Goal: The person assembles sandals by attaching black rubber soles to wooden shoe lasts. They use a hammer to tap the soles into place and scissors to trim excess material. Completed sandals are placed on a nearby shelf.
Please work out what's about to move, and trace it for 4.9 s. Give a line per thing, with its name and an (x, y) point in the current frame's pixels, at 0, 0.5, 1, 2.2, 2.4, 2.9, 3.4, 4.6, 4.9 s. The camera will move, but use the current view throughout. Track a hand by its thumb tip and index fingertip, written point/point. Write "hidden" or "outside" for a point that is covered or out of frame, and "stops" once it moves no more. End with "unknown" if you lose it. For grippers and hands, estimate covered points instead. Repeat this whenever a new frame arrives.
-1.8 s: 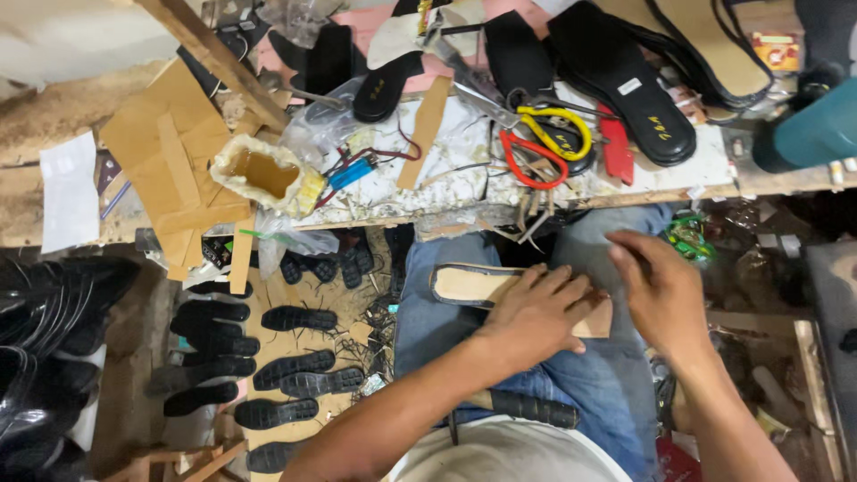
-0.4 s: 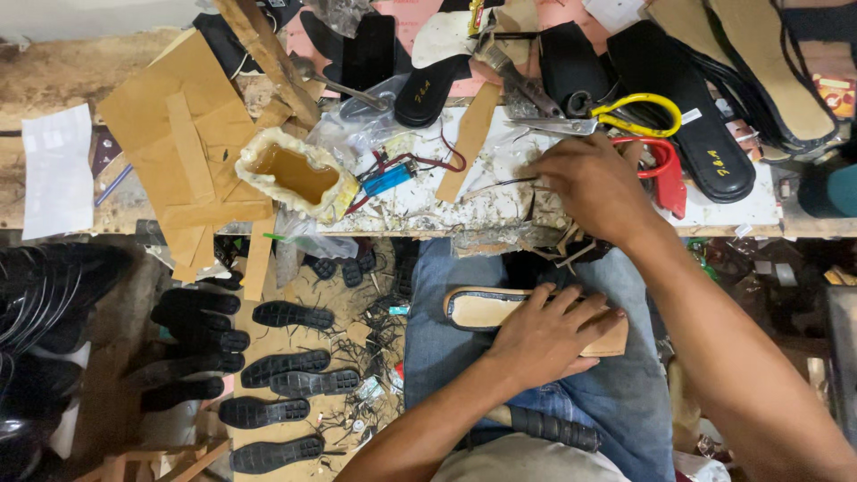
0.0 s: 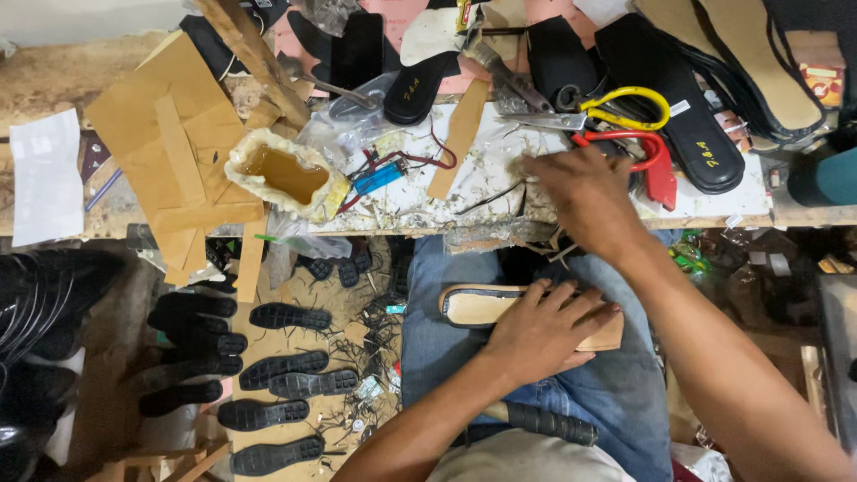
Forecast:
wooden shoe last with black-edged insole: (525, 315) (529, 318) (535, 312) (589, 314) (593, 318) (590, 317) (602, 328) (601, 328) (591, 326)
hammer with black-wrapped handle: (533, 420) (533, 420) (533, 420) (533, 420) (529, 418) (691, 426) (654, 382) (679, 380) (655, 404)
left hand: (587, 361)/(614, 308) (591, 361)/(620, 310) (596, 356)/(622, 303) (639, 356)/(656, 293) (641, 361)/(658, 298) (640, 364)/(656, 299) (655, 343)/(671, 307) (653, 350)/(662, 294) (629, 356)/(661, 327)
right hand: (544, 194)/(528, 167) (570, 162)/(567, 154) (563, 197)/(562, 180) (595, 411)/(597, 387) (564, 452)/(556, 419) (724, 466)/(707, 416) (678, 421)/(691, 391) (689, 415)/(696, 384) (664, 437)/(676, 409)

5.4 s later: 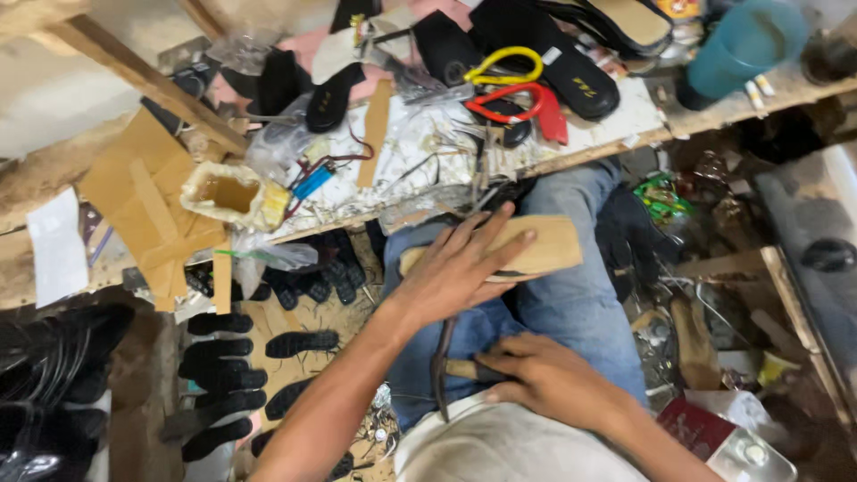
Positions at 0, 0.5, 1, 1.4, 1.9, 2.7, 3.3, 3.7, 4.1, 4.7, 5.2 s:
wooden shoe last with black-edged insole: (502, 249) (423, 238) (400, 269) (391, 292) (394, 285) (419, 267) (411, 269) (402, 276) (429, 296) (339, 208) (297, 226)
hammer with black-wrapped handle: (475, 370) (478, 353) stops
scissors with red and yellow handles: (479, 91) (479, 91) (479, 91) (473, 88) (493, 61) (494, 252) (492, 246) (505, 252) (508, 223) (490, 244) (480, 274)
left hand: (504, 285)/(523, 230) (374, 210)/(436, 179) (355, 220)/(369, 208) (356, 253)/(365, 237) (372, 240)/(379, 228) (391, 222)/(405, 207) (420, 241)/(426, 214) (426, 259)/(431, 238) (462, 265)/(455, 221) (395, 239)/(380, 213) (381, 265)/(381, 239)
right hand: (492, 395)/(481, 353) (459, 336)/(470, 247) (461, 316)/(439, 256) (493, 87)/(485, 71) (514, 85)/(510, 55) (498, 278)/(490, 238) (498, 284)/(488, 228) (518, 278)/(506, 232) (494, 250)/(488, 231) (464, 277)/(459, 239) (482, 306)/(462, 254)

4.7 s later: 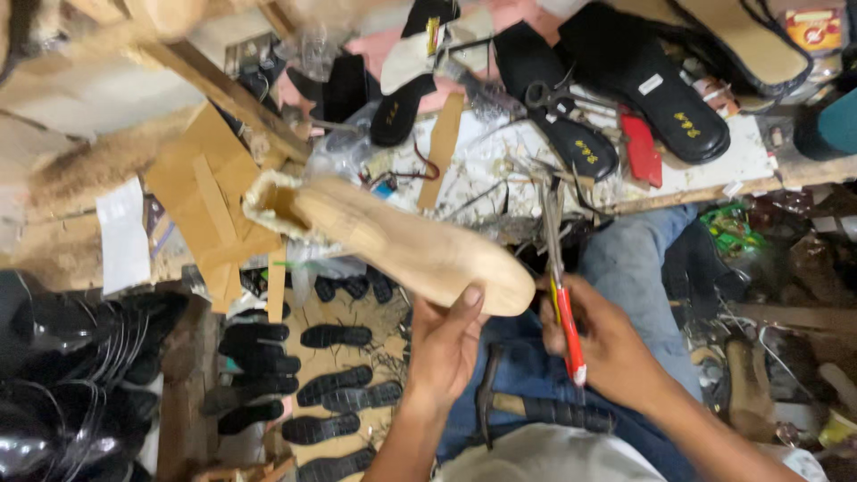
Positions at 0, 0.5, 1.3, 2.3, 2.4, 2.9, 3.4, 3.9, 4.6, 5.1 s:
wooden shoe last with black-edged insole: (415, 252) (367, 266) (363, 288) (506, 326) (537, 279) hidden outside (263, 251) outside outside
scissors with red and yellow handles: (560, 288) (544, 316) (543, 311) (563, 127) stops
left hand: (474, 294)/(455, 258) (453, 315)/(452, 282) (457, 346)/(457, 303) (448, 292)/(506, 299) (444, 273)/(508, 304) (488, 278)/(525, 290) (480, 301)/(478, 254) (204, 359)/(198, 286) outside outside
right hand: (542, 339)/(537, 292) (556, 369)/(538, 308) (557, 354)/(544, 318) (624, 287)/(579, 247) (639, 290)/(587, 240) unknown

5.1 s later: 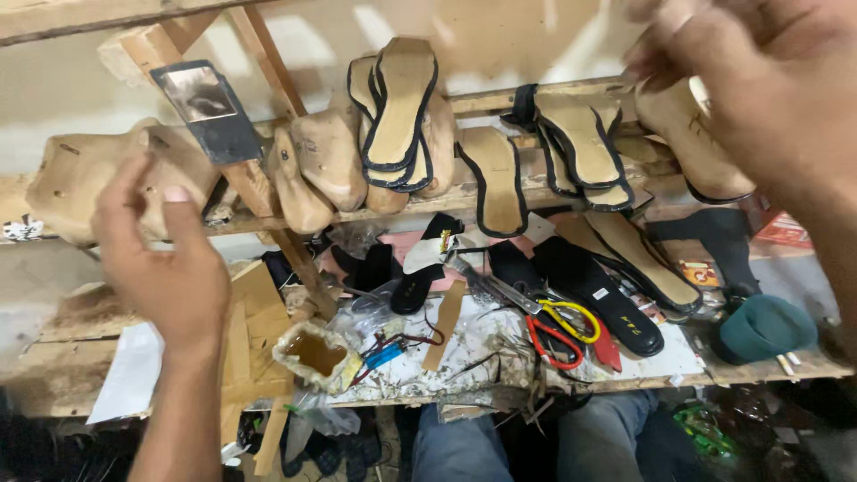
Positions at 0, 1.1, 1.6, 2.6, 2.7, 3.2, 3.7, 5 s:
bare wooden shoe last: (439, 147) (415, 143) (574, 177) outside stops
stack of tan black-edged insoles: (395, 114) (395, 114) (395, 114) (551, 133) (570, 127) (575, 124) (549, 126) (527, 126)
single black and tan insole: (495, 181) (495, 181) (495, 181) (506, 136) (507, 131) (472, 133) (436, 120) (651, 76)
left hand: (184, 193)/(157, 160) (407, 198)/(389, 146) (418, 205)/(396, 151) (500, 198)/(516, 144) (517, 207)/(538, 147) (475, 245)/(467, 186) (425, 242)/(397, 191) (500, 212)/(533, 166)
right hand: (648, 75)/(637, 59) (397, 146)/(433, 80) (610, 263)/(579, 204) (609, 408)/(601, 339) (596, 314)/(623, 237) (622, 195)/(632, 145) (575, 202)/(592, 155) (695, 153)/(697, 121)

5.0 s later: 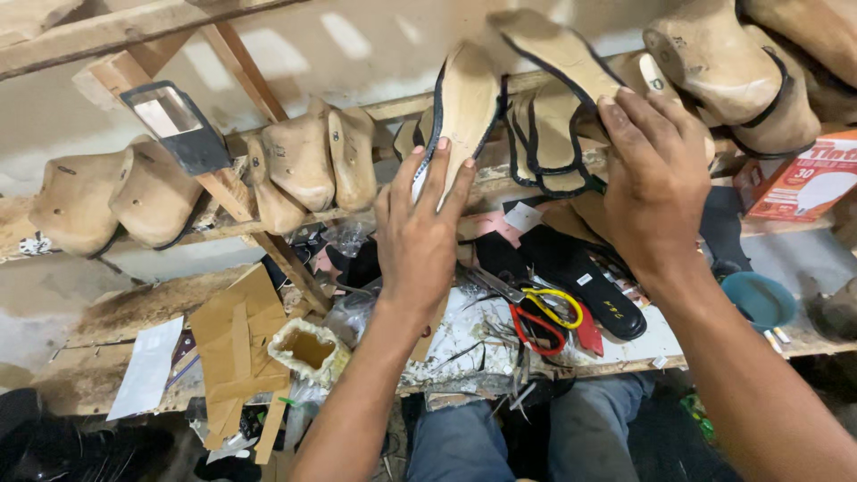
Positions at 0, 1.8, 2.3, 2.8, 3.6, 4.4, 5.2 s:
bare wooden shoe last: (513, 472) (513, 472) (513, 472) outside (522, 457) (502, 445) (489, 432)
stack of tan black-edged insoles: (458, 120) (439, 196) stops
single black and tan insole: (569, 64) hidden (714, 187) (482, 409) (516, 453) (505, 446) (502, 444)
small clear plastic bag of nails: hidden hidden hidden hidden hidden (456, 288) (456, 306)
left hand: (446, 205)/(471, 159) (553, 225)/(564, 190) (579, 215)/(559, 174) (447, 381)/(508, 378) (526, 475)/(527, 430) (458, 458)/(447, 423) (450, 429)/(446, 418)

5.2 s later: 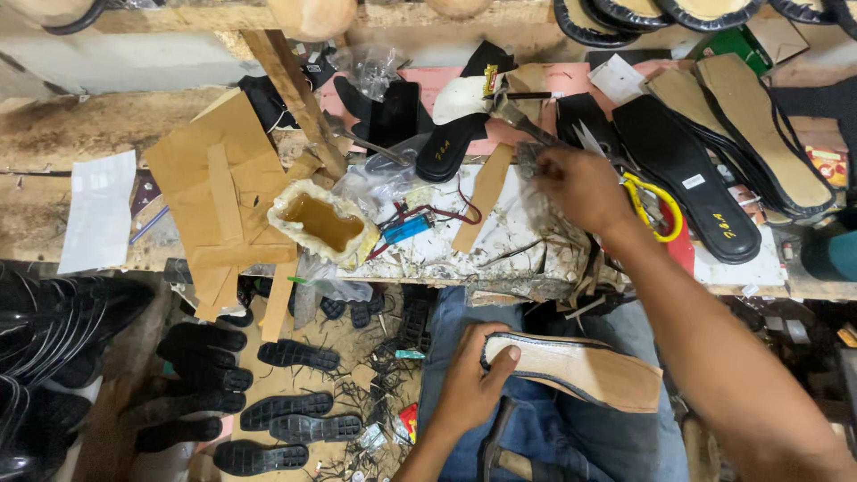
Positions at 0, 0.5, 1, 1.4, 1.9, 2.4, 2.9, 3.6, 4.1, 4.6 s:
hammer with black-wrapped handle: (529, 467) (529, 467) (529, 467) (529, 467) (529, 467) (529, 467) (529, 467) (529, 467) (529, 467) (511, 464)
bare wooden shoe last: (589, 378) (589, 379) (592, 382) (600, 387) (600, 391) (593, 401) (638, 428) (635, 426) (645, 432) (665, 447)
single black and tan insole: (562, 364) (561, 364) (562, 363) (567, 365) (565, 369) (566, 376) (588, 395) (589, 390) (589, 391) (612, 401)
small clear plastic bag of nails: (538, 198) (519, 144) (517, 173) (563, 182) stops
left hand: (514, 350)/(504, 333) (516, 349)/(505, 330) (517, 351)/(507, 331) (520, 352)/(508, 331) (518, 355)/(506, 333) (525, 367)/(515, 345) (539, 387)/(528, 364) (532, 375)/(524, 350) (546, 378)/(555, 346) (563, 375)/(553, 349)
right hand: (539, 180)/(542, 163) (536, 187)/(541, 166) (541, 209)/(542, 186) (552, 176)/(552, 157) (532, 189)/(530, 172) (606, 382)/(599, 367) (581, 395)/(585, 384) (573, 413)/(575, 362) (564, 414)/(578, 357) outside/(555, 459)

